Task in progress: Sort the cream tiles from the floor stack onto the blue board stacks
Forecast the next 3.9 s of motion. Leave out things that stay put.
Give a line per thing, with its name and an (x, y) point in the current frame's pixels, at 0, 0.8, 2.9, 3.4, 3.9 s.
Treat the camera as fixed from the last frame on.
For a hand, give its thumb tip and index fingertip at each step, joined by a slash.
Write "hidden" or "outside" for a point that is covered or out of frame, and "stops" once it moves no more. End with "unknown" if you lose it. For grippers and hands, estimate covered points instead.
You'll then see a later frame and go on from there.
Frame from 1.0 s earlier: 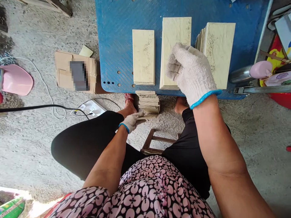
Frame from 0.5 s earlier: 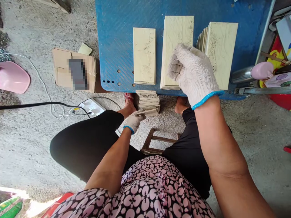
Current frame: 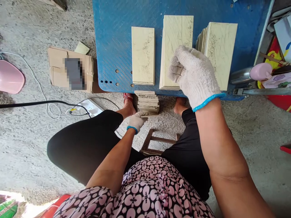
cream rectangular tile: (150, 116) (151, 116) (142, 53) stops
left hand: (148, 118)/(148, 116) (152, 121)/(155, 118) (139, 45)/(135, 43) (137, 37)/(131, 37) (152, 61)/(131, 45)
right hand: (178, 46)/(180, 53) (175, 44)/(182, 54) (174, 49)/(176, 59) (173, 47)/(175, 60) (169, 45)/(174, 60)

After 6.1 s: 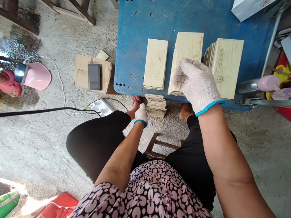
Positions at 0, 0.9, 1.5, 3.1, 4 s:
left hand: (143, 103)/(144, 107) (141, 103)/(142, 106) (144, 107)/(148, 108) (145, 110)/(146, 112) (151, 115)/(152, 114)
right hand: (182, 61)/(184, 63) (183, 59)/(185, 64) (183, 60)/(185, 64) (190, 57)/(192, 64) (180, 59)/(185, 66)

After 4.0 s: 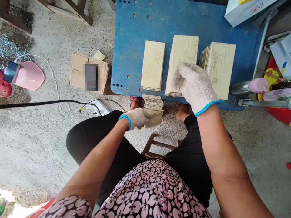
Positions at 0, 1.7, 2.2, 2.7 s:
cream rectangular tile: (152, 119) (143, 92) (164, 70) (169, 82)
left hand: (148, 116)/(149, 115) (121, 74)/(122, 83) unknown
right hand: (176, 61)/(181, 68) (133, 100)/(147, 70) (146, 73)/(162, 62) (153, 78)/(164, 71)

